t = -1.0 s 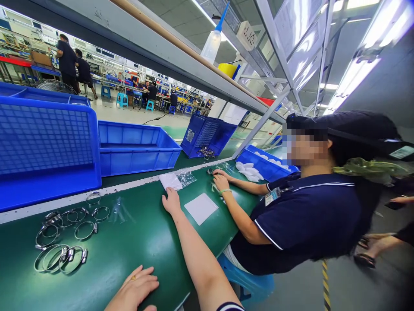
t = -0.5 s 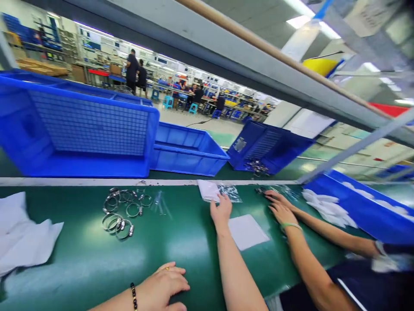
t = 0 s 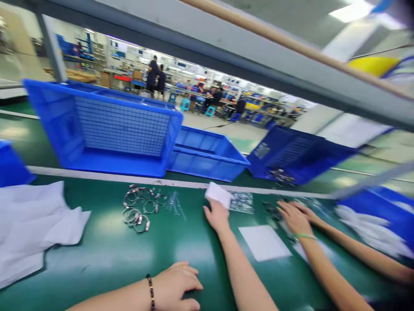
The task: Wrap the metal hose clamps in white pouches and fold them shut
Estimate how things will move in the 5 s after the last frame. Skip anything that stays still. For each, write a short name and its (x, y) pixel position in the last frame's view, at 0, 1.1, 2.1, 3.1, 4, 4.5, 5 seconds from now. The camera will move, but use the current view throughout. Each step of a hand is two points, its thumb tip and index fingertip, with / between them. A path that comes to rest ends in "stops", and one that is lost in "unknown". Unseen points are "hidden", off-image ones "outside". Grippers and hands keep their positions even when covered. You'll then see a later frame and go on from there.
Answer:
metal hose clamp: (140, 222) (140, 222) (140, 222) (140, 232) (142, 235) stops
metal hose clamp: (142, 225) (142, 225) (142, 225) (142, 235) (145, 239) stops
left hand: outside/(209, 296) (199, 300)/(209, 288) outside/(210, 294) (140, 222)/(136, 218) (147, 208)/(141, 198) (149, 207)/(141, 200) (146, 202)/(142, 191)

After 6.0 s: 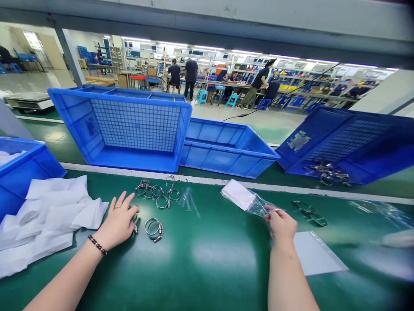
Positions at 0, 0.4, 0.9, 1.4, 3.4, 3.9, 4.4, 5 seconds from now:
clear plastic bag of white pouches: (245, 199) (245, 199) (245, 198) (243, 198) (242, 192) (241, 192) (238, 190) (246, 200)
white pouch: hidden hidden hidden hidden hidden hidden (248, 191) (294, 198)
metal hose clamp: (153, 227) (153, 226) (151, 241) stops
metal hose clamp: (155, 232) (159, 239) (163, 258) stops
left hand: (129, 222)/(138, 217) (154, 237)/(153, 233) (154, 251)/(152, 257) (144, 191)/(142, 182) unknown
right hand: (269, 212)/(265, 207) (269, 213)/(265, 207) (269, 212)/(265, 206) (268, 210)/(263, 206) (251, 196)/(252, 194) (249, 193)/(250, 192) (263, 185)/(265, 184) (339, 201)/(342, 200)

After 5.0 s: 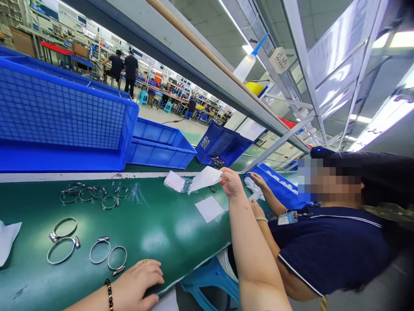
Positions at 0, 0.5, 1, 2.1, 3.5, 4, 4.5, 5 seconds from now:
white pouch: (205, 179) (150, 251) outside outside (79, 251) (75, 253) stops
metal hose clamp: (100, 251) (100, 251) (100, 251) (125, 239) (158, 220) (111, 236) (111, 223) (110, 226)
metal hose clamp: (117, 259) (117, 259) (117, 259) (149, 234) hidden (168, 212) (167, 215) (151, 212)
left hand: (153, 301)/(167, 288) (124, 226)/(150, 225) outside/(76, 288) (69, 287)/(88, 251) (101, 248)/(94, 253) (116, 230)/(111, 245) (111, 235)/(112, 242) (109, 237)/(114, 240)
right hand: (221, 176)/(221, 175) (162, 237)/(158, 232) (129, 235)/(125, 237) (130, 255)/(128, 251) (156, 215)/(159, 222) (112, 248)/(116, 248) (172, 206)/(169, 206) (155, 206)/(152, 208)

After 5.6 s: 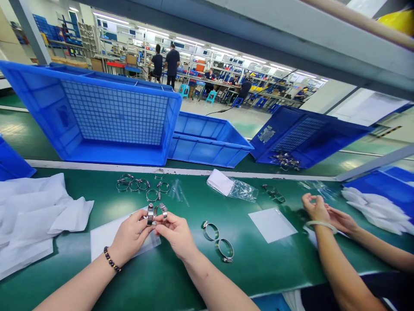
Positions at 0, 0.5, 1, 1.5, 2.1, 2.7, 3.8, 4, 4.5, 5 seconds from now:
metal hose clamp: (151, 215) (154, 218) (152, 223) (150, 221) (150, 222) (168, 206) (165, 212) (164, 213) (164, 215) (167, 211)
metal hose clamp: (163, 213) (164, 216) (158, 222) (155, 221) (155, 221) (173, 206) (167, 212) (166, 213) (166, 214) (170, 211)
left hand: (151, 225)/(156, 222) (155, 230)/(158, 220) (159, 234)/(154, 209) (156, 232)/(153, 209) (155, 233)/(154, 208) (141, 219)/(141, 227) (141, 230)/(142, 234) (142, 230)/(143, 233) (141, 230)/(142, 236) (134, 220)/(130, 215)
right hand: (155, 228)/(154, 222) (155, 227)/(153, 230) (155, 233)/(150, 243) (155, 231)/(155, 244) (154, 232)/(149, 238) (169, 215)/(166, 218) (169, 222)/(166, 225) (169, 223)/(166, 228) (170, 223)/(166, 228) (173, 220)/(169, 224)

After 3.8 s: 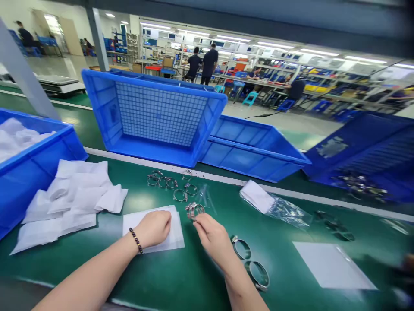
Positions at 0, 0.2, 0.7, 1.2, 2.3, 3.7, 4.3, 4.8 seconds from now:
metal hose clamp: (193, 212) (192, 212) (192, 214) (195, 211) (209, 203) (184, 218) (184, 221) (182, 226)
metal hose clamp: (197, 212) (196, 213) (195, 214) (199, 212) (213, 204) (187, 219) (187, 222) (184, 227)
left hand: (168, 223)/(168, 227) (168, 223)/(168, 226) (168, 223)/(168, 229) (161, 212)/(157, 206) (157, 232)/(155, 233) (169, 225)/(166, 229) (166, 225)/(166, 231) (167, 227)/(166, 232)
right hand: (198, 222)/(193, 225) (197, 223)/(193, 227) (198, 224)/(193, 227) (201, 222)/(196, 224) (212, 216)/(205, 216) (191, 231)/(189, 234) (190, 233)/(190, 236) (189, 237)/(190, 242)

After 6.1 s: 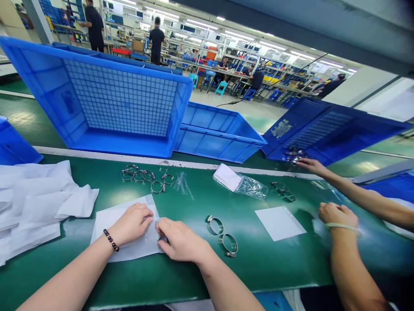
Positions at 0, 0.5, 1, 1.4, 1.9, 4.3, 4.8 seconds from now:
white pouch: (127, 230) (127, 240) (126, 238) (128, 237) (139, 222) (163, 204) (157, 216)
left hand: (152, 217)/(154, 220) (151, 218)/(147, 225) (150, 216)/(146, 226) (151, 216)/(142, 221) (145, 201)/(136, 209) unknown
right hand: (164, 242)/(160, 237) (165, 240)/(159, 238) (158, 248)/(148, 239) (159, 233)/(160, 227) (146, 242)/(150, 230) (158, 213)/(162, 211) (162, 213)/(164, 209)

